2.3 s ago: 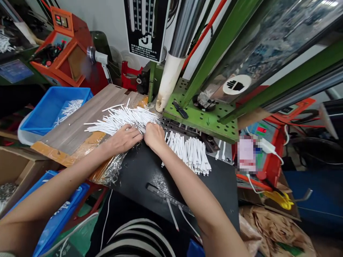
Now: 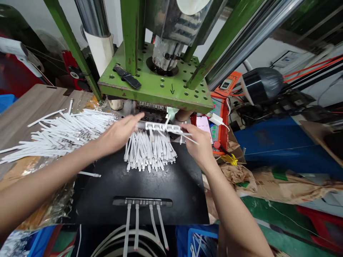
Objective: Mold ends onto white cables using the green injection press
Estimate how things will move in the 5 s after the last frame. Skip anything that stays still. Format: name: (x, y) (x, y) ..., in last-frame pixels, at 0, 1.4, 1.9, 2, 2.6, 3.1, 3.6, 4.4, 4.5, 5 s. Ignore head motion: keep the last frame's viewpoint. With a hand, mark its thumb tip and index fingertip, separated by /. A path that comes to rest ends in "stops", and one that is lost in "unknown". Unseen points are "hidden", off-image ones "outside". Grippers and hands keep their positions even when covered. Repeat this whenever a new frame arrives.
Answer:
metal fixture bar: (161, 128) (148, 196) (148, 196) (148, 196) (148, 196) (148, 196) (148, 196) (147, 196) (147, 195) (152, 198)
white plastic runner: (163, 126) (151, 193) (151, 193) (151, 193) (151, 193) (151, 193) (151, 193) (151, 192) (150, 192) (177, 179)
short white cable: (154, 223) hidden hidden (155, 114) (155, 117) (155, 117) (155, 117) hidden hidden hidden
short white cable: (162, 226) hidden hidden (160, 115) (160, 118) (160, 118) (160, 118) hidden hidden hidden
short white cable: (128, 228) (141, 113) (140, 114) (140, 115) (140, 114) (140, 114) (140, 114) hidden hidden hidden
short white cable: (137, 227) (147, 112) (146, 113) (145, 113) (145, 115) (145, 115) (145, 115) hidden hidden hidden
short white cable: hidden (136, 220) (136, 220) (136, 220) (136, 220) (136, 220) (136, 220) (136, 220) (136, 218) (136, 228)
short white cable: hidden (175, 217) (175, 217) (175, 217) (175, 217) (175, 217) (175, 217) (175, 217) (176, 215) (174, 230)
right hand: (184, 131)/(177, 126) (171, 108)/(168, 103) unknown

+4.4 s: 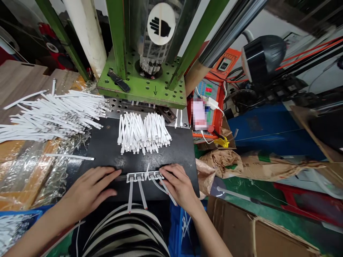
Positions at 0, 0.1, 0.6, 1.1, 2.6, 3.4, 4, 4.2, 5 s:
metal fixture bar: (143, 176) (143, 175) (147, 179) (145, 180) (116, 183) (116, 183) (127, 181) (127, 179) (118, 181)
white plastic runner: (146, 173) (145, 173) (171, 160) hidden hidden hidden hidden hidden hidden
short white cable: (130, 196) (131, 195) (132, 204) (133, 203) hidden hidden hidden hidden hidden
short white cable: (143, 194) (143, 193) (143, 200) (147, 202) hidden hidden hidden hidden hidden
short white cable: (169, 193) (169, 190) (167, 203) (167, 203) hidden hidden hidden hidden hidden
short white cable: (70, 156) (70, 156) (70, 156) (70, 156) hidden (68, 206) (121, 190) (127, 194) (122, 192)
short white cable: hidden hidden hidden hidden hidden (124, 159) (147, 182) (143, 189) (140, 187)
left hand: (112, 190)/(120, 175) (120, 181)/(126, 173) (118, 179)/(126, 177) (128, 192)/(136, 185) (80, 165)/(83, 167) (81, 186)/(88, 182) (120, 185)/(123, 184) (119, 185)/(123, 184) (73, 149)/(79, 147)
right hand: (165, 180)/(160, 171) (164, 176)/(156, 172) (177, 145)/(172, 143) (180, 187)/(176, 176) (109, 160)/(106, 161) (131, 166)/(133, 171) (133, 181)/(127, 182) (136, 182)/(129, 186) (106, 144)/(102, 144)

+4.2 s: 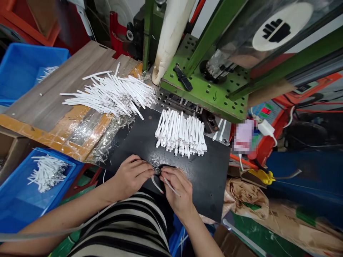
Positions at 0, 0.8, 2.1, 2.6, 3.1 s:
metal fixture bar: (157, 171) (149, 169) (157, 170) stops
short white cable: hidden hidden (201, 101) (202, 100) (206, 108)
short white cable: hidden hidden (206, 104) (208, 103) (212, 111)
short white cable: (156, 185) (151, 181) (167, 181) (171, 184) (171, 184)
short white cable: (171, 187) (168, 184) (174, 195) (175, 192) (175, 192)
short white cable: hidden (138, 117) (153, 180) stops
left hand: (151, 174)/(155, 175) (127, 128)/(131, 128) (143, 168)/(148, 170) (175, 91)/(179, 87) (190, 83)/(185, 83)
right hand: (165, 178)/(160, 178) (148, 132)/(143, 131) (172, 179)/(166, 180) (220, 98)/(217, 90) (223, 104)/(217, 94)

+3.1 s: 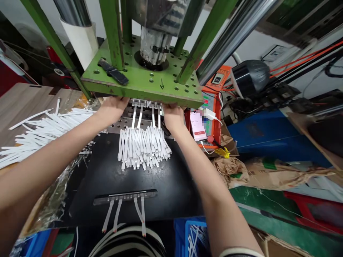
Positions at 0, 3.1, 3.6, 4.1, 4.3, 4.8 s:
metal fixture bar: (146, 104) (138, 197) (138, 197) (138, 197) (136, 197) (141, 196)
white plastic runner: (147, 103) (141, 194) (141, 194) (141, 194) (140, 193) (137, 179)
short white cable: (153, 118) (153, 214) (153, 214) (153, 214) (152, 214) (149, 217)
short white cable: (159, 119) (162, 214) (162, 214) (162, 214) (162, 214) (161, 217)
short white cable: (134, 116) (123, 226) (123, 226) (123, 226) (122, 226) (125, 220)
short white cable: (140, 117) (132, 222) (132, 222) (132, 222) (131, 221) (131, 218)
left hand: (131, 102)/(130, 101) (74, 218)/(94, 196) (69, 218)/(95, 195) (91, 219)/(101, 194) (109, 212)/(117, 196) (113, 201)/(120, 197)
right hand: (167, 110)/(161, 102) (189, 210)/(172, 194) (189, 211)/(171, 193) (171, 216)/(168, 197) (159, 205)/(152, 195) (158, 162)/(146, 159)

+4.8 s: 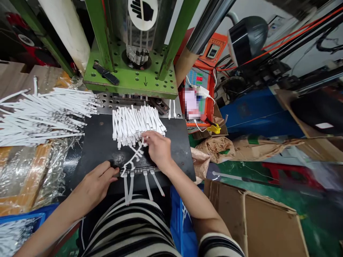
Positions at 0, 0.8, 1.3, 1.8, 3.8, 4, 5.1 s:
metal fixture bar: (139, 171) (135, 173) (120, 180) (120, 180) (120, 180) (120, 180) (134, 171)
short white cable: hidden hidden hidden hidden (126, 191) (126, 191) (146, 188)
short white cable: hidden hidden hidden hidden (142, 190) (142, 190) (154, 194)
short white cable: hidden hidden hidden hidden hidden (66, 191) (123, 189)
left hand: (112, 176)/(119, 172) (128, 184)/(136, 181) (123, 121)/(120, 131) (70, 142)/(74, 145) (76, 156)/(87, 156) (81, 169)/(92, 163) (121, 174)/(126, 173)
right hand: (153, 139)/(141, 137) (151, 182)/(140, 182) (138, 118)/(148, 121) (83, 122)/(84, 124) unknown

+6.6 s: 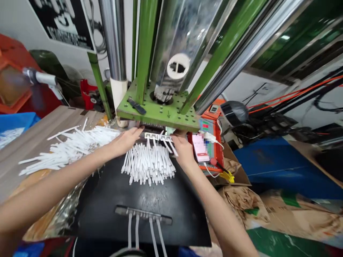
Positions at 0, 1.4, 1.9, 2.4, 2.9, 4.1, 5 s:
metal fixture bar: (158, 136) (145, 214) (145, 214) (145, 214) (145, 214) (145, 214) (148, 215)
white plastic runner: (159, 136) (148, 211) (148, 211) (148, 211) (148, 211) (148, 211) (179, 191)
short white cable: (168, 146) (160, 226) stops
short white cable: (174, 148) (169, 229) stops
short white cable: (148, 143) (134, 228) stops
short white cable: (155, 144) (144, 228) stops
short white cable: (153, 238) (159, 135) (155, 135) (156, 135) (156, 133) hidden hidden
short white cable: (162, 238) (163, 137) (159, 136) (160, 135) (160, 133) hidden hidden
short white cable: (130, 231) (145, 133) (143, 132) (143, 131) (144, 129) hidden hidden
short white cable: (137, 232) (149, 134) (146, 132) (148, 133) (149, 130) hidden hidden
right hand: (176, 145)/(168, 136) (170, 128)/(165, 124) (166, 124)/(165, 118) (161, 130)/(154, 125) (187, 234)/(180, 214) (183, 236)/(178, 213) (186, 179)/(182, 176)

